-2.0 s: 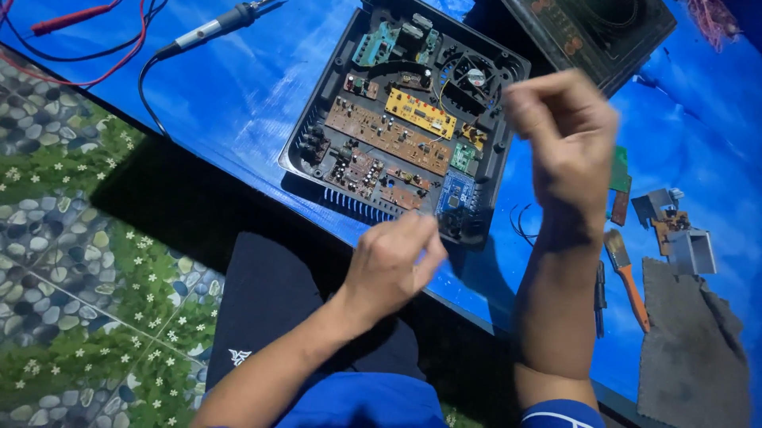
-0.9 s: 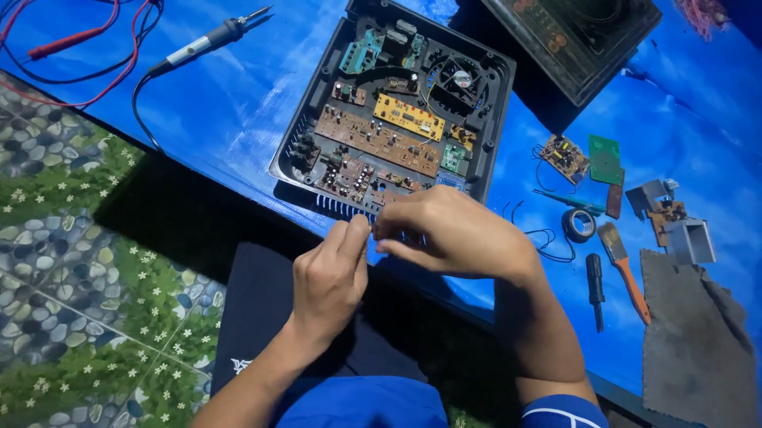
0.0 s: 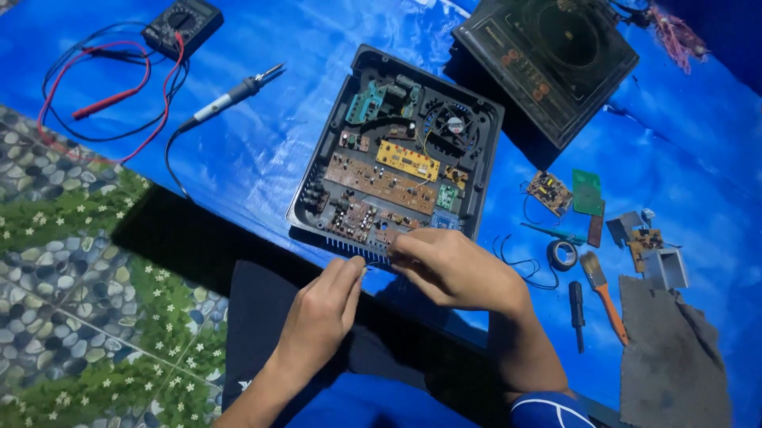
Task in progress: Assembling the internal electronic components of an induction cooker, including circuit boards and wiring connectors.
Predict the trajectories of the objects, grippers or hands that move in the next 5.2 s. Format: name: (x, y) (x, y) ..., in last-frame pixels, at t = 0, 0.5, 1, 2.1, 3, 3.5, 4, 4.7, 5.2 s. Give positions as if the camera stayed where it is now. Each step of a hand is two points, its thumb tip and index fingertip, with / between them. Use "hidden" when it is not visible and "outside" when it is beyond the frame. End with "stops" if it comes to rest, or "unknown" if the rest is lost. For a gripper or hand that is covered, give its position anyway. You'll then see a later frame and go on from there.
thin black wire: (376, 263) (397, 248) (406, 234) (433, 81) (439, 75) (453, 63) (445, 75) (420, 55) (425, 80)
left hand: (358, 281)/(363, 263) (393, 258)/(391, 240) (390, 253)/(395, 248) (405, 74)/(397, 79) (410, 70)/(405, 78) (435, 64)/(437, 73) (440, 70)/(448, 78) (428, 74)/(439, 72) (419, 85)/(431, 83)
right hand: (400, 269)/(400, 261) (409, 254)/(403, 241) (427, 236)/(422, 221) (452, 102)/(451, 99) (458, 83)/(458, 80) (464, 77)/(471, 62) (442, 82)/(449, 72) (444, 112)/(442, 110) (439, 129)/(437, 127)

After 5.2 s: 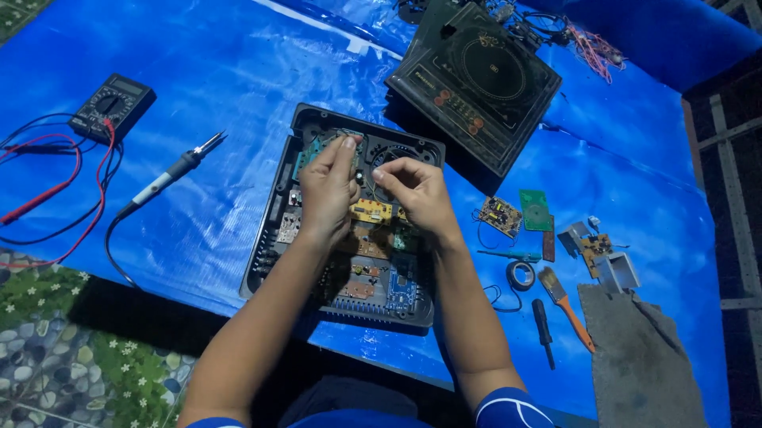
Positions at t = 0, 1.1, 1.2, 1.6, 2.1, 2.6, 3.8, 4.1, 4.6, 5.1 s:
thin black wire: (355, 136) (386, 193) (391, 186) (404, 184) (378, 189) (361, 173) (372, 173) (376, 149) (381, 145) (388, 125)
left hand: (349, 142)/(361, 138) (383, 207)/(394, 199) (386, 205)/(398, 198) (394, 218)/(406, 213) (381, 215)/(392, 209) (358, 182)/(367, 173) (356, 182)/(362, 192) (357, 158)/(369, 186) (368, 153)/(378, 147) (373, 120)/(369, 123)
right hand: (378, 177)/(376, 175) (389, 188)/(384, 183) (395, 181)/(391, 180) (405, 165)/(399, 165) (389, 180)/(378, 173) (368, 205)/(363, 182) (390, 173)/(381, 167) (399, 158)/(390, 153) (395, 148)/(386, 144) (397, 131)/(392, 123)

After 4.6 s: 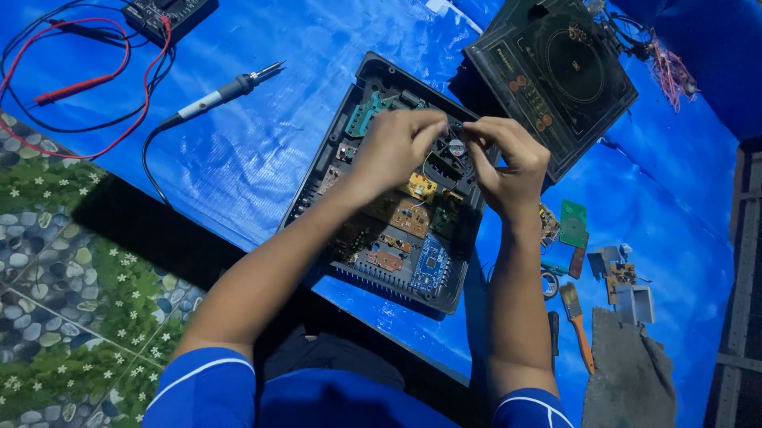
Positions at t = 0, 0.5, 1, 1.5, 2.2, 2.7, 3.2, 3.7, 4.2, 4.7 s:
thin black wire: (455, 121) (454, 102) (448, 104) (445, 110) (442, 114) (431, 96) (424, 99) (408, 94) (406, 91) (405, 99)
left hand: (437, 127)/(447, 123) (437, 93)/(433, 94) (429, 96)/(421, 102) (427, 99)/(420, 102) (426, 101)/(420, 99) (415, 96)/(407, 100) (407, 87)/(397, 97) (385, 90)/(382, 88) (387, 86)/(391, 70) (393, 93)/(389, 93)
right hand: (469, 129)/(464, 122) (464, 111)/(462, 101) (459, 117)/(455, 105) (458, 119)/(453, 108) (450, 123)/(449, 111) (434, 113)/(435, 98) (439, 113)/(435, 102) (428, 108)/(432, 99) (418, 105)/(419, 95) (416, 107)/(417, 102)

